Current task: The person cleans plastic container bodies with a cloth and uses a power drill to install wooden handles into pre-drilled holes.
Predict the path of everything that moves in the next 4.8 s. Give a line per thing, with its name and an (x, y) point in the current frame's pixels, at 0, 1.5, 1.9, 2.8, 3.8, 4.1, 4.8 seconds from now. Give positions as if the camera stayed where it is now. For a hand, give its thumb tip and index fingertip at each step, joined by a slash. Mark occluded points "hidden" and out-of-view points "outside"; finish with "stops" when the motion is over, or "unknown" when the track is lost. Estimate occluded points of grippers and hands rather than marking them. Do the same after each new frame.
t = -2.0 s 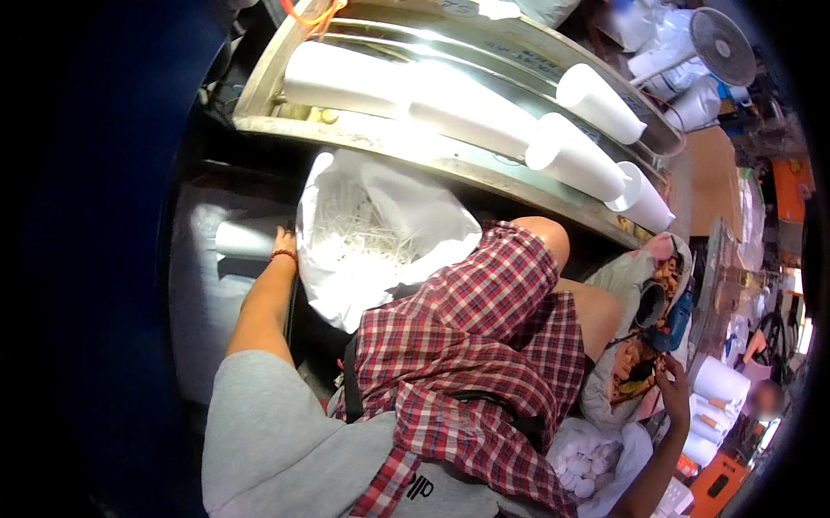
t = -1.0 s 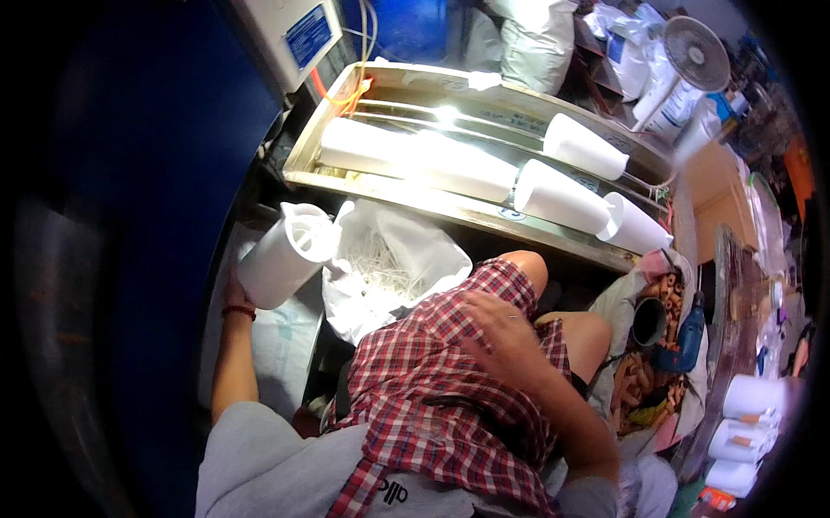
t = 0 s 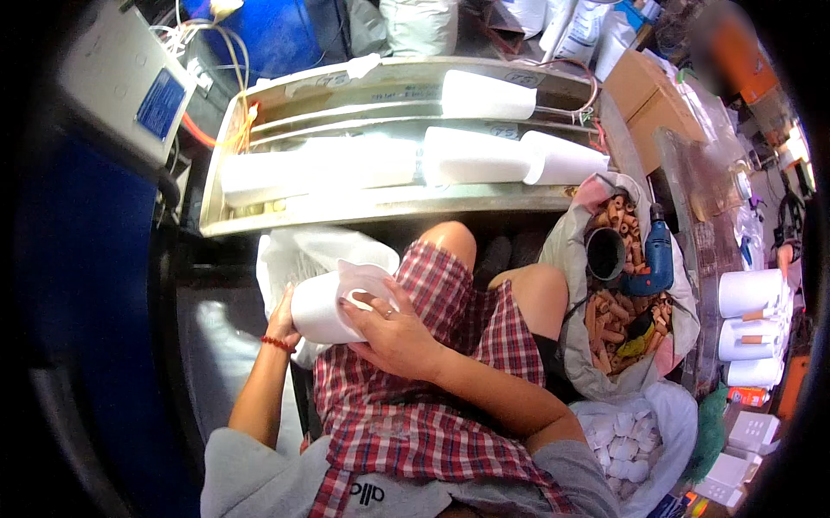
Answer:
white plastic jug: (340, 306) (400, 96) stops
white plastic jug: (565, 159) (580, 164) (551, 154) (494, 155) (507, 134) (506, 140) (450, 144)
yellow cloth: (635, 344) (635, 344) (635, 344) (635, 344) (662, 338) (597, 174) (513, 118)
left hand: (290, 284)/(311, 286) (571, 155)/(574, 134) (572, 173)/(597, 166) (529, 169)/(529, 147) (462, 128)/(448, 135) (482, 155)/(473, 137) (426, 157)/(411, 160)
right hand: (355, 342)/(342, 302) (422, 259)/(424, 244) (421, 255)/(420, 235) (397, 262)/(399, 258) (662, 329)/(666, 323) (600, 191)/(607, 167) (508, 109)/(508, 98)

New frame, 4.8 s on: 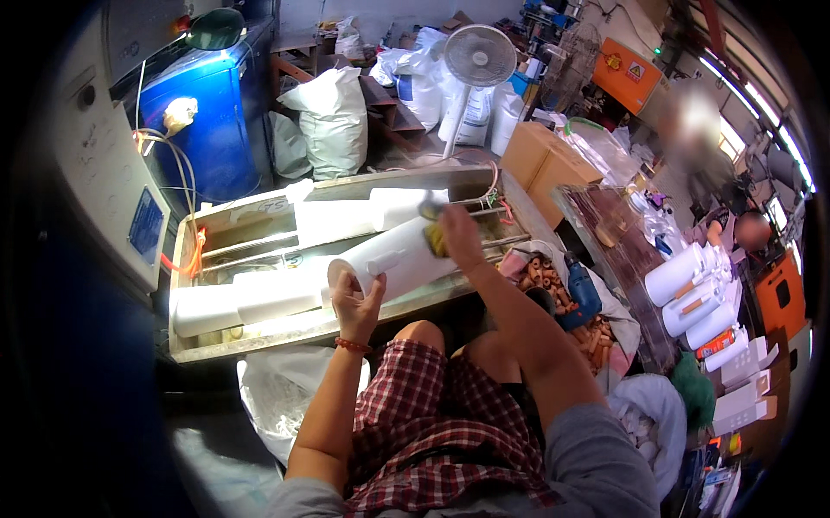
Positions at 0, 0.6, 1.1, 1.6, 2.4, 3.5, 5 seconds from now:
white plastic jug: (392, 262) (386, 256) (357, 288) (391, 354) (425, 400) (434, 405) (445, 408)
yellow cloth: (436, 229) (350, 287) (408, 237) (565, 343) (584, 365) stops
left hand: (376, 276)/(363, 281) (345, 288)/(331, 280) (323, 319)/(305, 306) (308, 354)/(319, 343) (382, 378)/(369, 365) (385, 376)/(372, 360) (399, 385)/(383, 370)
right hand: (429, 222)/(427, 213) (350, 277)/(351, 255) (402, 225)/(409, 222) (568, 355)/(573, 342) (588, 325)/(579, 329) (417, 370)/(412, 356) (413, 379)/(424, 366)

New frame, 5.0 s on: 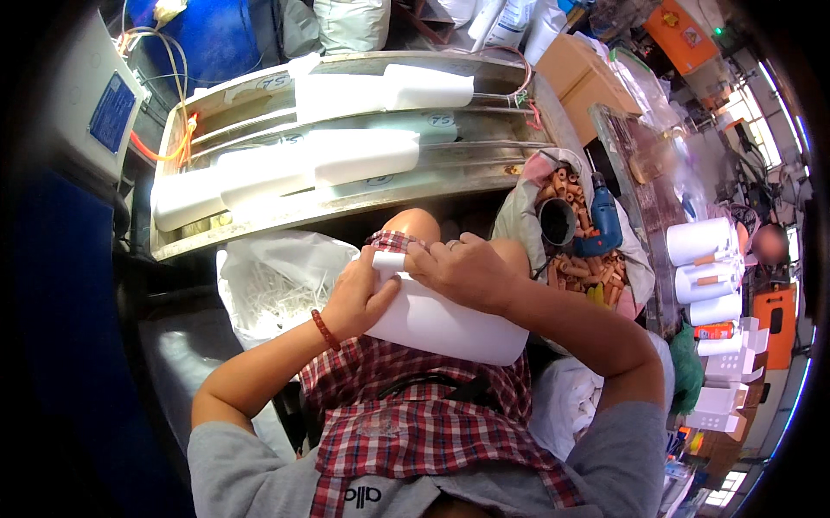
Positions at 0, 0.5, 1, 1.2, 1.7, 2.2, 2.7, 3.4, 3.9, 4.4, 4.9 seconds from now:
white plastic jug: (444, 320) (439, 316) (432, 298) (432, 298) (432, 298) (432, 298) (432, 298) (432, 298) (432, 298) (422, 319) (372, 303)
wooden handle: (418, 263) (413, 257) (409, 249) (409, 249) (409, 249) (409, 249) (409, 249) (409, 249) (409, 249) (396, 265) (359, 243)
blue power drill: (603, 220) (603, 220) (603, 220) (604, 223) (606, 220) (637, 262) (574, 287) (520, 288) stops
small dark screw: hidden hidden hidden hidden hidden hidden hidden (412, 218) (414, 220) (397, 229) hidden
left hand: (395, 284)/(379, 264) (393, 269)/(381, 255) (479, 221)/(487, 201) (534, 215)/(540, 208) (539, 217)/(540, 216) (549, 220)/(547, 219) (468, 193)/(471, 190) (403, 213)/(405, 205) (403, 216)/(411, 205) (400, 277)/(392, 266) (366, 244)/(355, 248)
right hand: (413, 280)/(428, 266) (446, 249)/(440, 240) (600, 253)/(593, 252) (597, 239)/(587, 237) (605, 229)/(592, 227) (638, 286)/(632, 281) (584, 320)/(570, 315) (541, 319)/(520, 318) (542, 317)/(524, 316) (544, 316)/(525, 312) (546, 316)/(528, 307)

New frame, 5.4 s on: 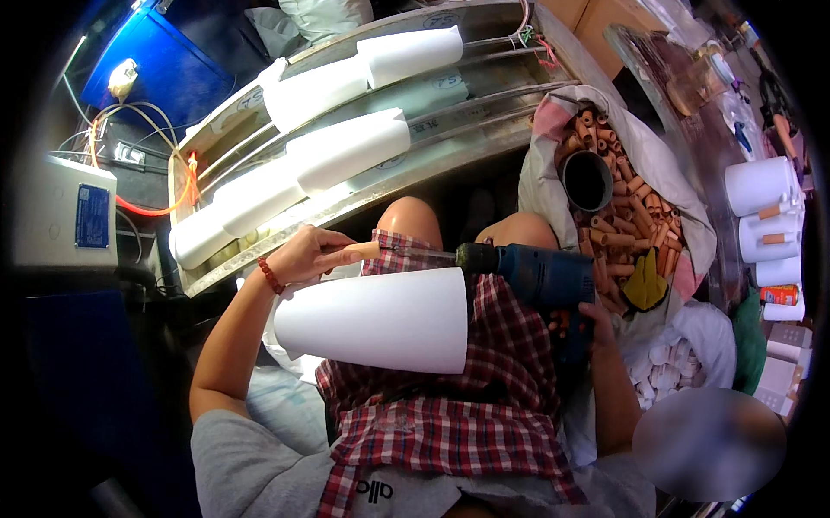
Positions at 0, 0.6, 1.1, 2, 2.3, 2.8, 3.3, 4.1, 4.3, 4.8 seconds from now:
white plastic jug: (372, 320) (391, 331) (399, 327) (416, 348) (431, 368) (440, 344) (407, 217) (459, 171) (439, 172) (429, 172)
wooden handle: (358, 251) (402, 256) (416, 253) (382, 311) (409, 342) (419, 297) (426, 285) (436, 266) (423, 274) (416, 281)
blue power drill: (545, 276) (539, 279) (542, 278) (666, 208) (666, 174) (653, 171) stops
white plastic lid: hidden hidden hidden hidden hidden hidden hidden (598, 253) (540, 222) (540, 223)
left hand: (359, 258)/(354, 251) (387, 268)/(386, 254) (391, 265)/(389, 253) (395, 307)/(368, 294) (412, 346)/(379, 336) (401, 297)/(393, 287) (342, 198)/(348, 212) (431, 231)/(442, 204) (422, 237)/(431, 209) (409, 242)/(410, 210)
right hand: (581, 306)/(567, 285) (581, 308)/(559, 289) (571, 312)/(560, 300) (665, 243)/(652, 234) (662, 185)/(649, 180) (667, 383)/(671, 377) (608, 394)/(623, 379) (601, 301)/(630, 295) (536, 277)/(565, 247) (535, 271)/(569, 196)

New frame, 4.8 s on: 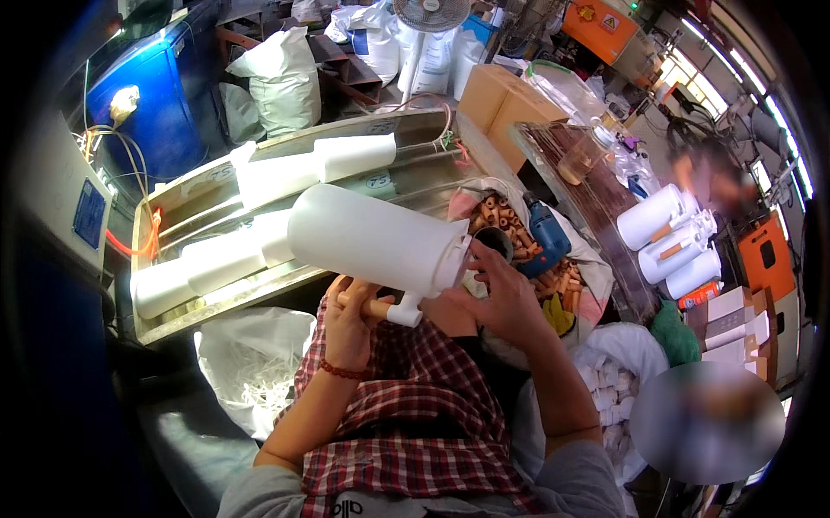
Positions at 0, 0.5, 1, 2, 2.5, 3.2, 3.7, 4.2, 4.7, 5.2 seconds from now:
white plastic jug: (376, 240) (364, 239) (376, 248) (349, 238) (358, 242) (452, 213) (660, 242) (671, 267) (661, 270) (661, 270)
wooden handle: (372, 308) (364, 304) (364, 310) (347, 307) (357, 311) (424, 277) (641, 275) hidden hidden hidden
white plastic lid: (454, 260) (442, 250) (440, 262) (424, 254) (438, 256) (499, 231) (694, 236) hidden hidden hidden
white plastic bag of lids: (603, 395) (603, 395) (603, 395) (603, 395) (603, 395) (603, 395) (603, 395) (603, 395) (603, 405) (580, 415)
left hand: (364, 286)/(361, 268) (353, 284)/(356, 266) (358, 291)/(369, 276) (334, 285)/(345, 268) (342, 289)/(347, 270) (408, 262)/(424, 251) (389, 299)/(398, 299) (393, 312)/(396, 312) (393, 322)/(397, 324) (402, 332)/(404, 336)
right hand: (455, 293)/(471, 241) (437, 283)/(457, 234) (467, 293)/(439, 286) (439, 309)/(442, 234) (454, 283)/(459, 220) (444, 294)/(438, 278) (658, 262)/(653, 264) (653, 286)/(659, 284) (524, 429)/(548, 413) (478, 420)/(481, 415)

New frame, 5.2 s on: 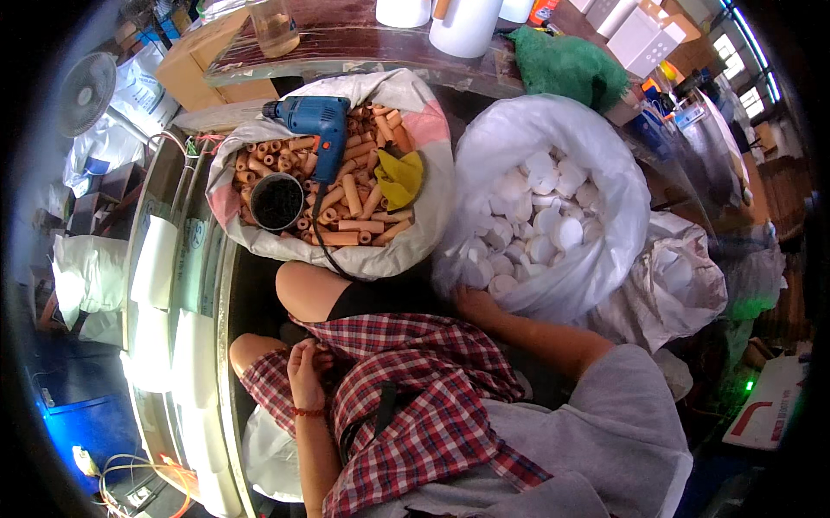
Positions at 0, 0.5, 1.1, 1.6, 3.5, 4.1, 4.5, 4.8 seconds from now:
white plastic jug: hidden hidden hidden hidden (344, 515) (287, 470) (304, 456) (312, 461)
white plastic bag of lids: (538, 214) (539, 219) (540, 220) (401, 330) stops
left hand: (306, 345)/(312, 343) (309, 348)/(314, 346) (289, 353)/(293, 348) (283, 491)/(277, 497) outside (289, 499)/(291, 481) (295, 471)/(299, 453) (304, 476)/(308, 457)
right hand: (458, 305)/(456, 296) (495, 327)/(482, 306) (480, 311)/(470, 299) (299, 317)/(292, 312) (281, 386)/(272, 384) (317, 481)/(283, 488) (320, 477)/(280, 481) (325, 484)/(287, 495)

